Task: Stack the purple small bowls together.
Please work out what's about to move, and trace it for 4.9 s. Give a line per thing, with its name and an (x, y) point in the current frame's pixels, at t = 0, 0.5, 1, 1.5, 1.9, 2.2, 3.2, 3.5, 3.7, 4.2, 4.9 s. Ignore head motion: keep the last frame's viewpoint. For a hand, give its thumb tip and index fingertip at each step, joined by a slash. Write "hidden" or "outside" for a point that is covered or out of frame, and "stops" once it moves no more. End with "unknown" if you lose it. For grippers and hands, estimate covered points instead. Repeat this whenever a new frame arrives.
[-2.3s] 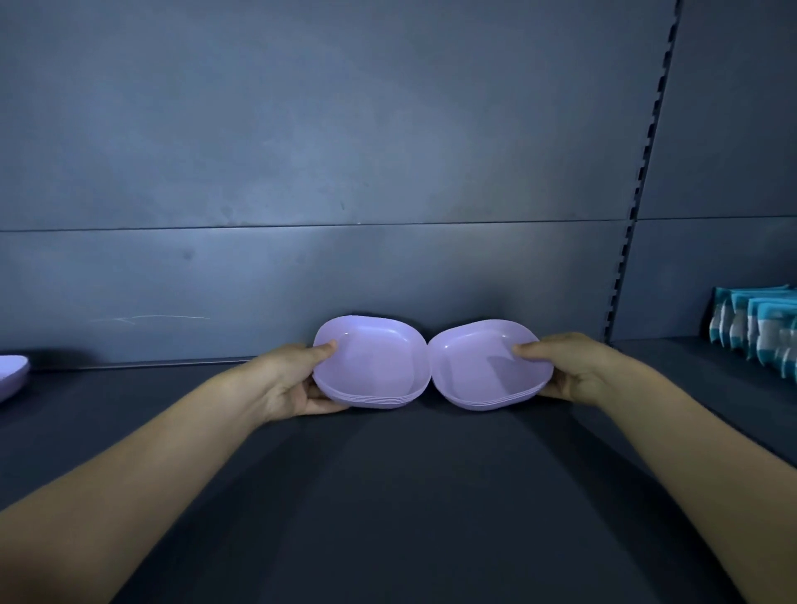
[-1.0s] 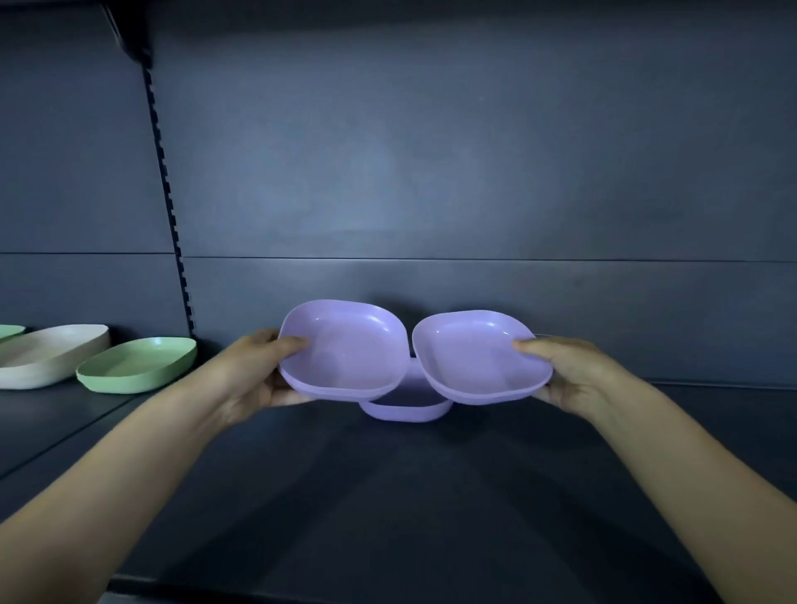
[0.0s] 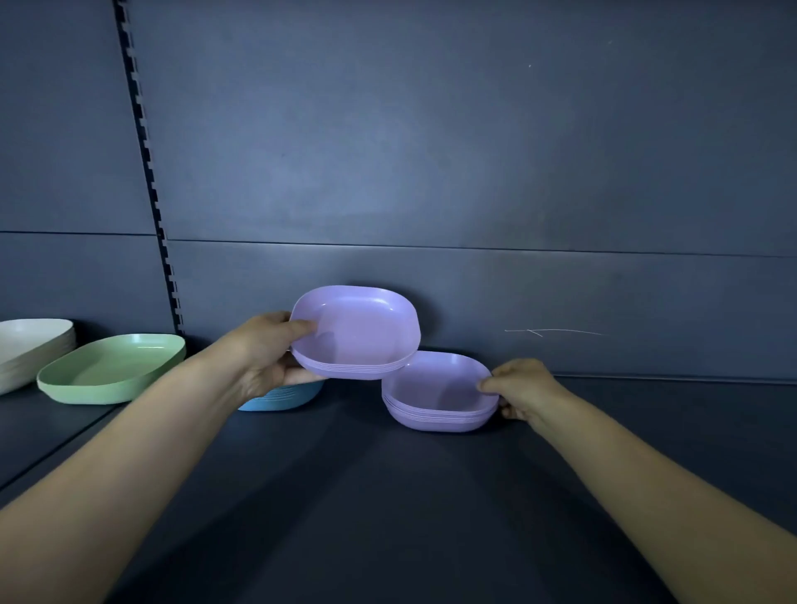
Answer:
small purple bowls: (355, 331) (432, 350) (441, 373) (440, 376) (423, 375) (394, 373) (370, 369) (365, 363) (357, 363) (355, 363) (339, 367)
small purple bowls: (440, 385) (441, 404) (440, 409) (441, 412) (428, 411) (395, 407) (353, 400) (350, 392) (341, 393) (341, 393) (359, 391)
small purple bowls: (440, 417) (440, 417) (440, 417) (440, 423) (427, 421) (395, 418) (356, 411) (353, 404) (344, 405) (345, 405) (359, 402)
stack of small bright blue bowls: (281, 396) (281, 396) (281, 396) (281, 396) (281, 396) (259, 368) (267, 368) (265, 363) (266, 363) (269, 371) (252, 372)
left hand: (318, 329)/(328, 329) (393, 327)/(396, 335) (385, 362)/(392, 385) (391, 366)/(399, 382) (368, 377)/(370, 397) (316, 358)/(319, 361) (246, 384)/(269, 350) (262, 396)/(277, 382) (262, 402)/(289, 363) (261, 405)/(291, 375) (218, 362)/(225, 352)
right hand: (482, 392)/(491, 389) (486, 337)/(483, 348) (495, 370)/(491, 371) (485, 376)/(480, 383) (467, 378)/(465, 381) (420, 374)/(427, 383) (355, 400)/(398, 351) (348, 397)/(387, 348) (339, 400)/(357, 360) (337, 399)/(350, 386) (317, 379)/(344, 360)

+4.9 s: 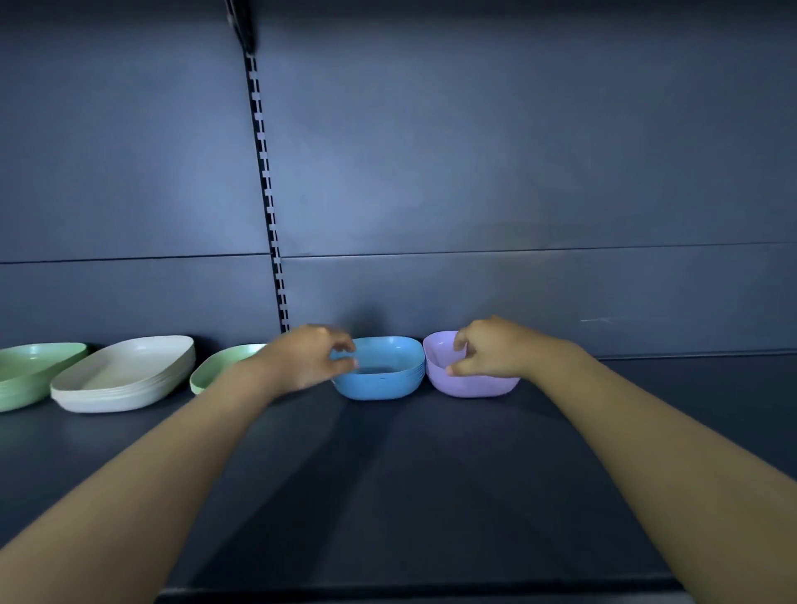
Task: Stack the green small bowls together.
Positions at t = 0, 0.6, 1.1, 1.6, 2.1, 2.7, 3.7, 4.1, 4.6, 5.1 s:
small light green bowls: (222, 367) (222, 367) (222, 367) (222, 367) (222, 367) (228, 374) (263, 378) (245, 347) (63, 309) outside
left hand: (357, 359)/(353, 352) (183, 355)/(187, 341) outside (48, 373)/(59, 361) (76, 403)/(97, 392) (83, 400)/(75, 407) (225, 360)/(227, 350) (199, 335)/(205, 316) outside outside
right hand: (447, 368)/(458, 353) (344, 389)/(369, 362) (170, 366)/(218, 330) (192, 388)/(224, 361) (194, 388)/(207, 392) (203, 401)/(217, 406) (289, 375)/(298, 381) (268, 343)/(272, 345) (83, 304)/(112, 295) outside

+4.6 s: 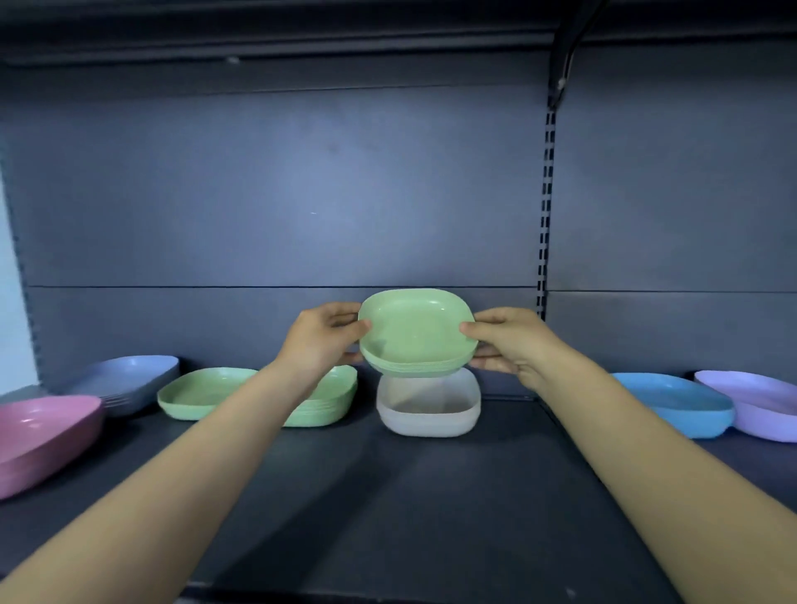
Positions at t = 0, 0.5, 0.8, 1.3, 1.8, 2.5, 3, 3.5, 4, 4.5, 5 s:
small light green bowls: (417, 331) (215, 344) (215, 372) (225, 387) (225, 389) (238, 330) (405, 348) (550, 373) (548, 396) (554, 400) (562, 393)
small light green bowls: (203, 392) (203, 392) (203, 392) (203, 392) (199, 415) (201, 365) (392, 396) (558, 413) (553, 434) (558, 433) (567, 427)
left hand: (368, 321)/(367, 310) (155, 333)/(166, 333) (158, 366)/(167, 369) (178, 381)/(182, 379) (177, 380)/(179, 377) (182, 317)/(203, 310) (366, 342)/(366, 322) (518, 368)/(509, 356) (525, 387)/(515, 388) (522, 401)/(513, 392) (546, 397)/(520, 387)
right hand: (455, 327)/(458, 320) (242, 338)/(244, 342) (243, 366)/(246, 370) (245, 375)/(264, 374) (241, 383)/(268, 379) (259, 324)/(257, 323) (444, 345)/(442, 338) (593, 381)/(582, 370) (577, 411)/(586, 407) (587, 409)/(585, 414) (604, 397)/(602, 421)

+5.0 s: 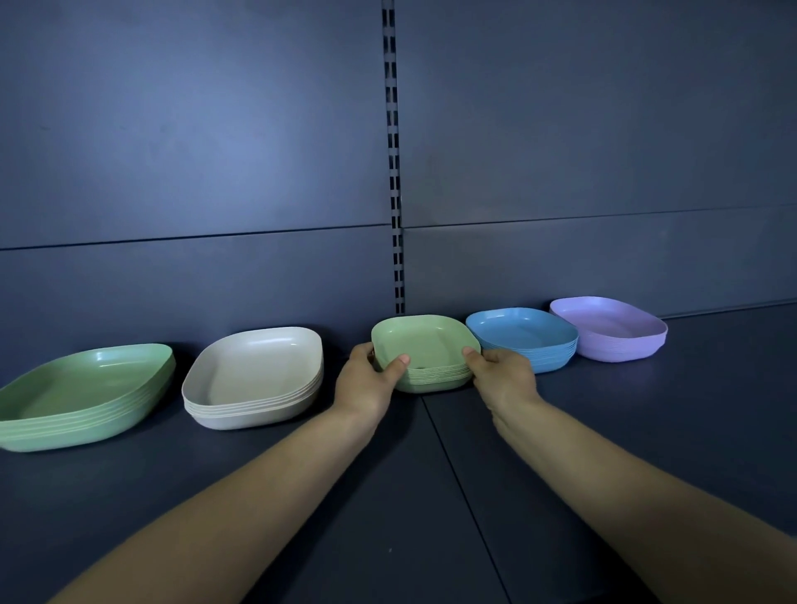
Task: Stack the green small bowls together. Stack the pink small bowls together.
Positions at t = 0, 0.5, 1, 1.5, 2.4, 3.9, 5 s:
stack of white bowls: (254, 377) (254, 377) (254, 377) (254, 377) (282, 372) (327, 360) (362, 350)
stack of larger green bowls: (85, 396) (85, 396) (85, 396) (85, 396) (114, 393) (190, 383) (190, 383)
left hand: (405, 352)/(382, 342) (404, 364)/(387, 366) (209, 378)/(195, 374) outside (77, 393)/(74, 396) (87, 375)/(79, 380) outside
right hand: (466, 343)/(465, 368) (459, 360)/(478, 385) (387, 390)/(402, 363) (178, 378)/(215, 362) (287, 379)/(319, 372) (314, 378)/(347, 373) outside

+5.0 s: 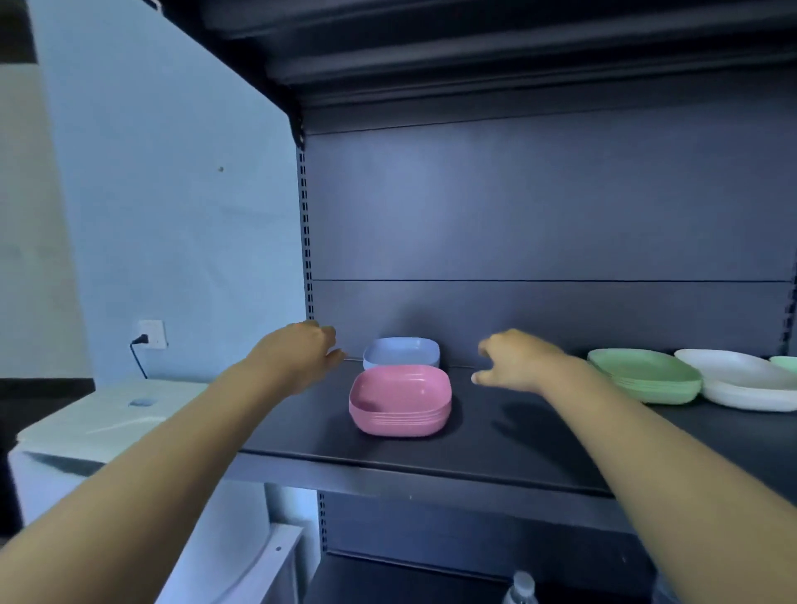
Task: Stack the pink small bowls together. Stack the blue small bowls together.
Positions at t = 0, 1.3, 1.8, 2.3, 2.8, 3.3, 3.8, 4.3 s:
stack of pink bowls: (400, 400) (479, 387) (534, 363) (538, 374) (545, 372) (560, 368) stops
stack of periwinkle blue bowls: (401, 354) (401, 354) (401, 354) (401, 354) (401, 354) (401, 354) (406, 364) (455, 367)
left hand: (344, 344)/(327, 341) (427, 356)/(431, 360) (496, 347)/(496, 350) (510, 365)/(511, 362) (502, 352)/(488, 349) (373, 339)/(364, 337) (370, 345)/(365, 363) (421, 354)/(419, 362)
right hand: (473, 374)/(493, 366) (502, 375)/(497, 372) (566, 356)/(567, 359) (560, 372)/(579, 374) (565, 360)/(583, 358) (445, 356)/(458, 350) (429, 362)/(435, 359) (478, 361)/(491, 359)

